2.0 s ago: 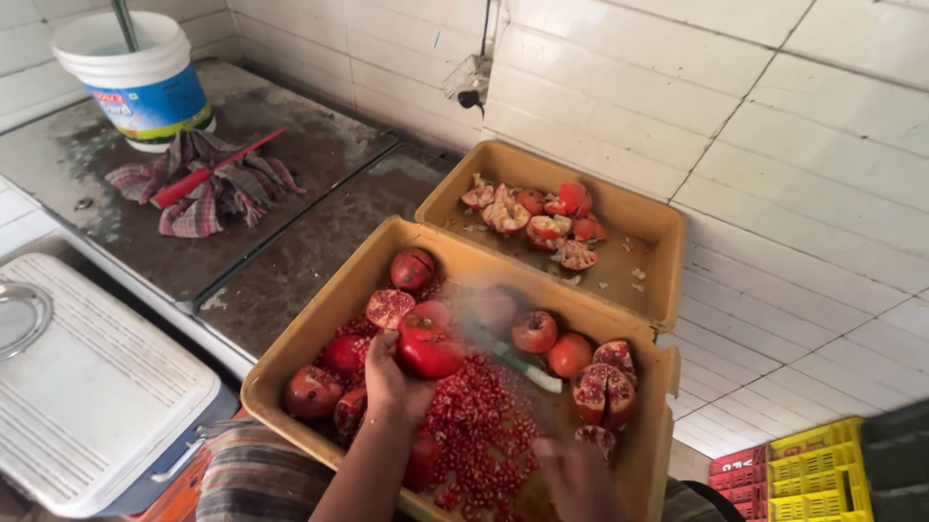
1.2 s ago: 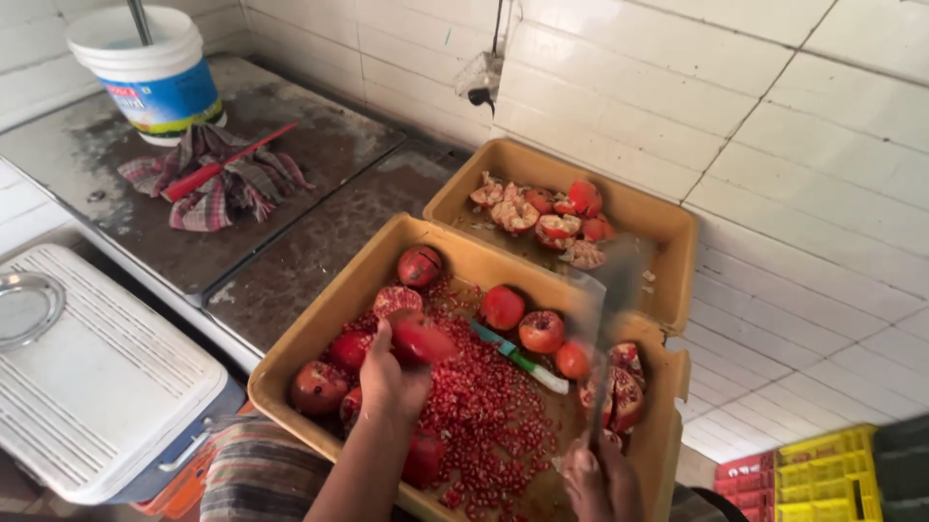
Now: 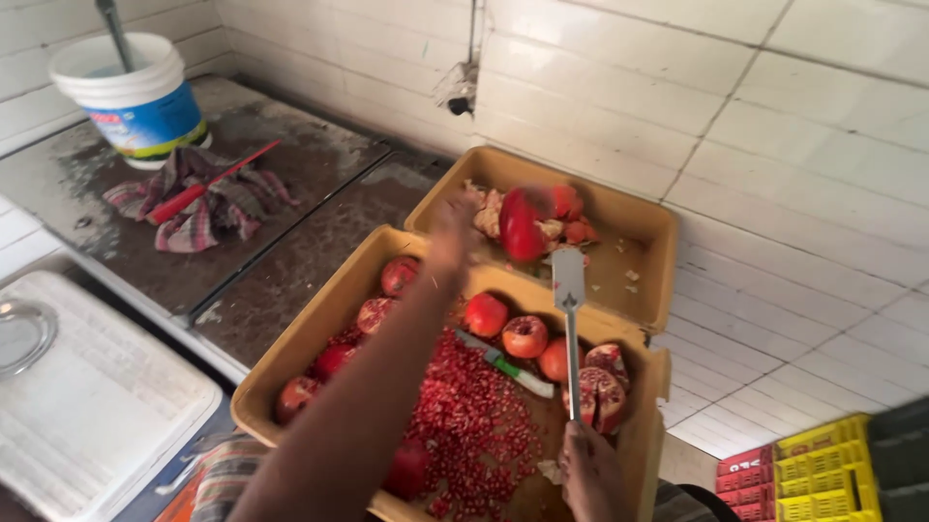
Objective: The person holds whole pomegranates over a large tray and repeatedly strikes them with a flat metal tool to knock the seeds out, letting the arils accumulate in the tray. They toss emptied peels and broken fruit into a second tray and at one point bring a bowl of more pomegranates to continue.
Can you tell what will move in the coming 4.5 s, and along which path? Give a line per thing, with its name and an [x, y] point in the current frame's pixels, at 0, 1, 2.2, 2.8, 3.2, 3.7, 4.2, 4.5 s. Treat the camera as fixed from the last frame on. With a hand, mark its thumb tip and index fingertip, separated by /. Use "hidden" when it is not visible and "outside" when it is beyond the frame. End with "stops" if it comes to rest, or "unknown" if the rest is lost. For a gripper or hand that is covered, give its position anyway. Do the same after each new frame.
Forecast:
flat metal spatula: [572, 341] [496, 360] [464, 343] [508, 332] [522, 334] [580, 345] [441, 385] [440, 396]
red pomegranate half: [523, 225] [540, 263] stops
red pomegranate half: [376, 315] [432, 327] [491, 409] [506, 398] [512, 401] [407, 349] [386, 357] [386, 363]
left hand: [470, 206]/[473, 205] [434, 339]/[424, 320] [484, 432]/[482, 398] [497, 406]/[485, 377] [502, 405]/[490, 376] [364, 336]/[401, 315] [361, 341]/[392, 322] [367, 340]/[390, 328]
right hand: [574, 424]/[569, 450] [539, 448]/[541, 450] [491, 437]/[494, 401] [506, 414]/[513, 386] [507, 425]/[525, 388] [549, 422]/[532, 433] [502, 449]/[500, 447] [505, 461]/[510, 475]

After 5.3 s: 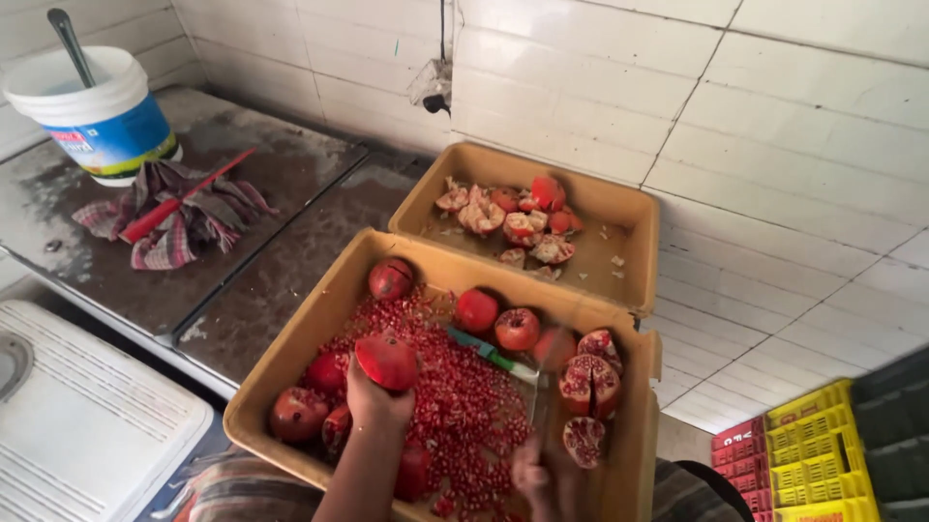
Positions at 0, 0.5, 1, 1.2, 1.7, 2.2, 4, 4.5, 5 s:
flat metal spatula: [543, 389] [462, 365] [430, 399] [565, 372] [456, 380] [566, 365] [570, 366] [577, 361] [566, 354]
red pomegranate half: [386, 362] [381, 366] [380, 352] [389, 358] [390, 367] [420, 356] [443, 432] hidden hidden
left hand: [357, 350]/[378, 333] [351, 351]/[375, 330] [353, 349]/[375, 333] [357, 343]/[375, 332] [374, 346]/[388, 340] [388, 308]/[395, 305] [358, 345]/[383, 349] unknown
right hand: [506, 458]/[505, 460] [506, 452]/[506, 453] [497, 461]/[510, 473] [508, 458]/[508, 464] [520, 465]/[521, 450] [538, 488]/[538, 490] [570, 439]/[563, 458] [567, 432]/[561, 460] [559, 432]/[554, 456]

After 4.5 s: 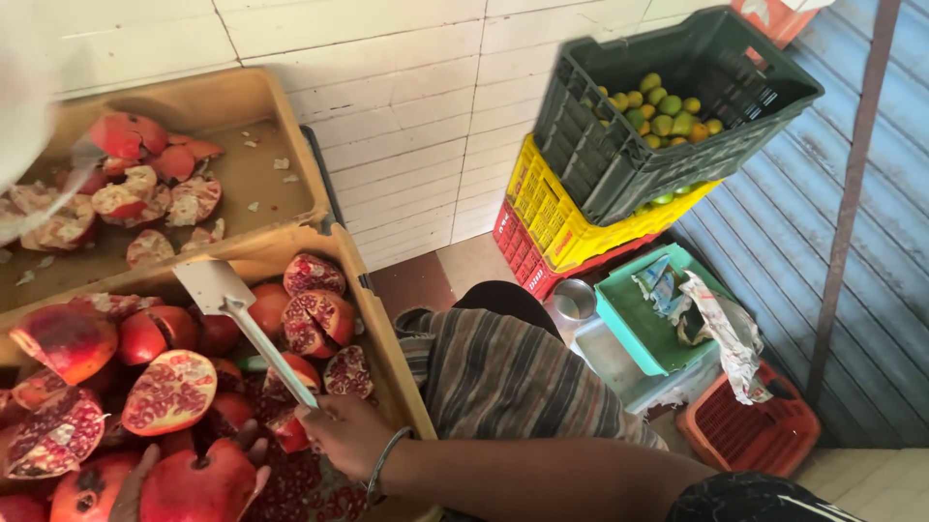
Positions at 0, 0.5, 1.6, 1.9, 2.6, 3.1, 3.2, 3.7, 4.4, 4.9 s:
flat metal spatula: [254, 332] [242, 332] [235, 348] [239, 344] [218, 400] [226, 348] [188, 464] [297, 336] [248, 315] [245, 321]
red pomegranate half: hidden hidden [127, 444] [128, 437] [150, 438] [142, 454] [129, 454] [156, 454] [246, 474] [56, 136]
right hand: [298, 409]/[311, 438] [295, 412]/[308, 437] [302, 489]/[312, 495] [305, 479]/[328, 482] [328, 471]/[346, 478] [330, 470]/[345, 469] [325, 473]/[348, 478] [334, 457]/[347, 465] [319, 412]/[327, 433] [326, 402]/[339, 423]

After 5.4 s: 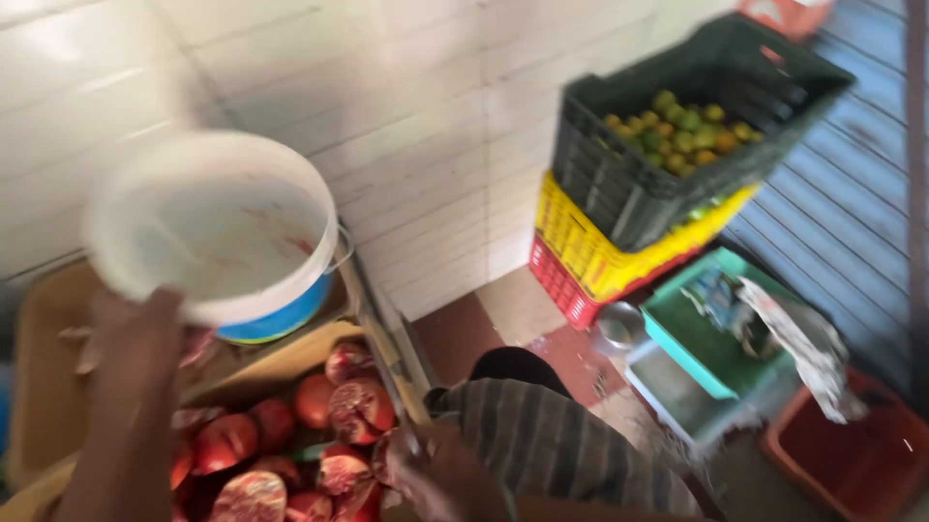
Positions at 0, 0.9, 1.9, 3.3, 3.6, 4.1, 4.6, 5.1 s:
flat metal spatula: hidden hidden [340, 379] [268, 373] [253, 379] [238, 399] [215, 430] [210, 438]
red pomegranate half: [95, 272] [125, 288] stops
white bucket with blue label: [221, 235] [673, 291] hidden hidden hidden hidden hidden hidden
left hand: [167, 287]/[171, 290] outside/[428, 505] outside outside outside outside outside outside/[239, 506]

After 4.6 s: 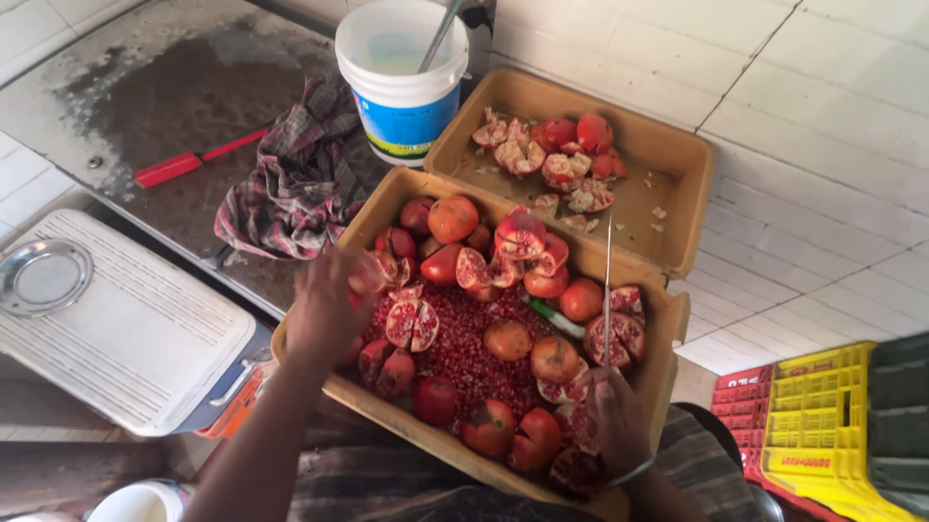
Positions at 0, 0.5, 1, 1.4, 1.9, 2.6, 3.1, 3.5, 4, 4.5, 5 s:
flat metal spatula: [608, 294] [609, 298] [556, 318] [621, 303] [533, 301] [482, 309] [499, 293] [519, 276] [668, 334] [485, 328] [518, 327]
orange pomegranate half: [508, 339] [522, 346] [454, 317] [442, 311] [486, 341] [496, 372] [492, 352] [500, 340] [433, 306] [423, 307] [434, 306]
split red pomegranate: [353, 297] [359, 323] stops
left hand: [379, 295]/[365, 265] [522, 356]/[540, 339] [434, 324]/[436, 288] [429, 308]/[440, 298] [457, 326]/[471, 319] [500, 393]/[509, 361] [501, 365]/[485, 335] [504, 354]/[490, 321] [397, 297]/[432, 272] [401, 290]/[428, 275] [408, 289]/[433, 278]
right hand: [600, 382]/[582, 386] [614, 384]/[587, 387] [579, 397]/[566, 400] [597, 401]/[585, 399] [542, 388]/[550, 361] [503, 395]/[495, 352] [504, 376]/[517, 344] [516, 360]/[531, 327] [592, 399]/[572, 398] [546, 393]/[545, 395] [555, 399]/[556, 406]

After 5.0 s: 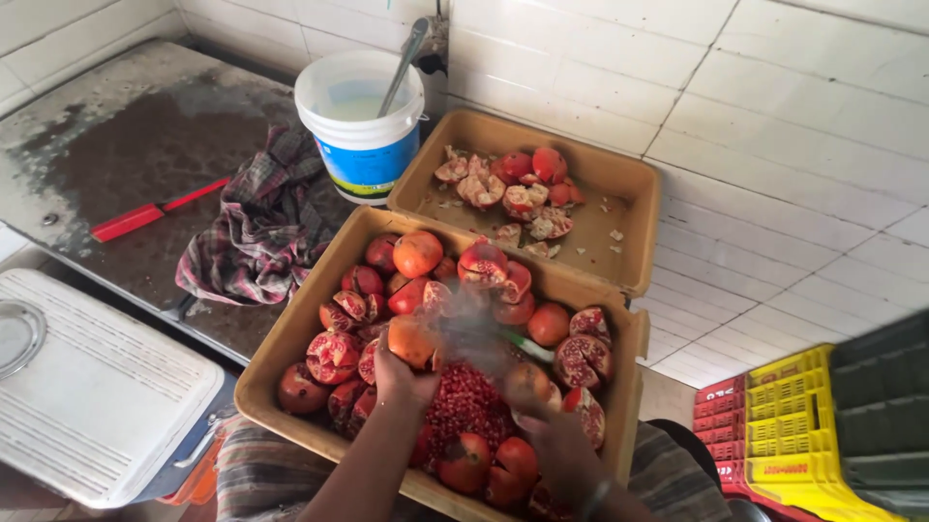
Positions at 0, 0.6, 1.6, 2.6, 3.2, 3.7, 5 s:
flat metal spatula: [496, 355] [499, 353] [466, 372] [495, 354] [482, 360] [515, 357] [457, 389]
orange pomegranate half: [414, 339] [418, 342] [402, 344] [409, 337] [415, 344] [432, 340] [402, 363]
left hand: [388, 324]/[412, 312] [389, 327]/[411, 316] [366, 326]/[402, 316] [379, 325]/[405, 319] [389, 325]/[415, 317] [400, 324]/[414, 315] [371, 346]/[384, 336]
right hand: [536, 425]/[538, 432] [545, 421]/[539, 423] [527, 433]/[536, 441] [548, 432]/[546, 434] [542, 427]/[544, 434] [557, 428]/[555, 440] [534, 442]/[535, 435]

